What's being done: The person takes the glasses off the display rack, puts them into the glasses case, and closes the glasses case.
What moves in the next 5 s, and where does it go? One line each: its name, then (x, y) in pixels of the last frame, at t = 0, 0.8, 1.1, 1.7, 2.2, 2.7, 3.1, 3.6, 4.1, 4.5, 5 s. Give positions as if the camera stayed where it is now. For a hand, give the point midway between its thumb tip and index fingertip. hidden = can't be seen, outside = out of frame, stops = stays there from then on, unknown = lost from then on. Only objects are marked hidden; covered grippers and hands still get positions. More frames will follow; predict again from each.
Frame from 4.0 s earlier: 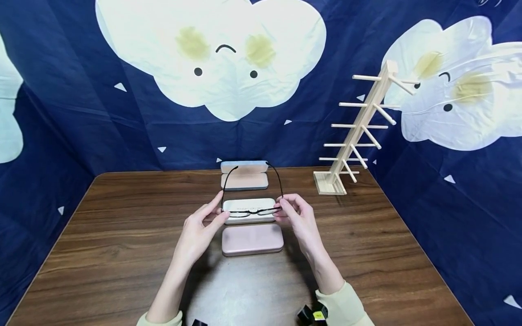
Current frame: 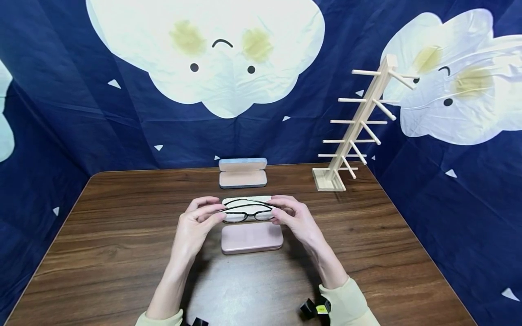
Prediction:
black-framed glasses: (250, 216) (249, 214) (249, 211) (247, 200) (246, 189) (245, 180) stops
left hand: (218, 210) (218, 210) (218, 209) (215, 198) (215, 187) (216, 180) stops
right hand: (262, 208) (263, 209) (263, 205) (260, 195) (259, 184) (258, 177) stops

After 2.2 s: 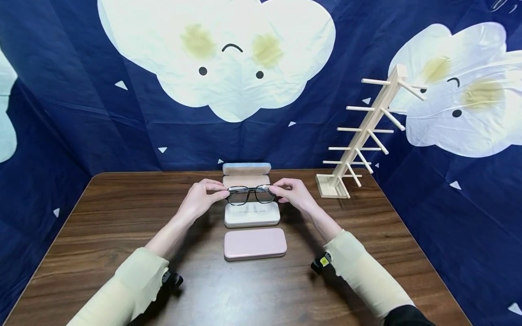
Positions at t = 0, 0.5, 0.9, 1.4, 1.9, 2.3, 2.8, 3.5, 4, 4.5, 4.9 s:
black-framed glasses: (251, 194) (250, 185) stops
left hand: (220, 192) (220, 184) (220, 181) (220, 179) (220, 179) (221, 179) (220, 180) (218, 179) (218, 171) stops
right hand: (264, 189) (262, 182) (261, 179) (260, 179) (259, 179) (259, 179) (258, 180) (261, 178) (261, 171) stops

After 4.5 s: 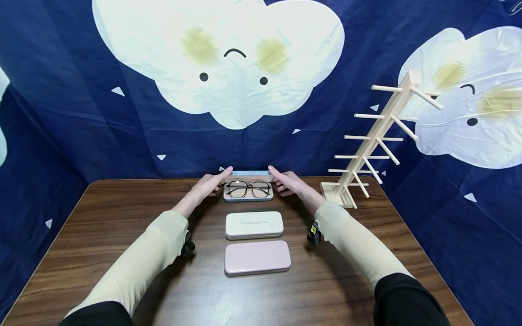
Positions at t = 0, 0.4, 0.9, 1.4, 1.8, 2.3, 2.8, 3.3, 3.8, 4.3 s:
left hand: (220, 176) (222, 178) (222, 179) (222, 180) (223, 181) (224, 182) (223, 183) (223, 186) (223, 191) (223, 192)
right hand: (264, 175) (261, 177) (261, 178) (262, 179) (262, 181) (262, 183) (262, 184) (263, 187) (263, 192) (264, 193)

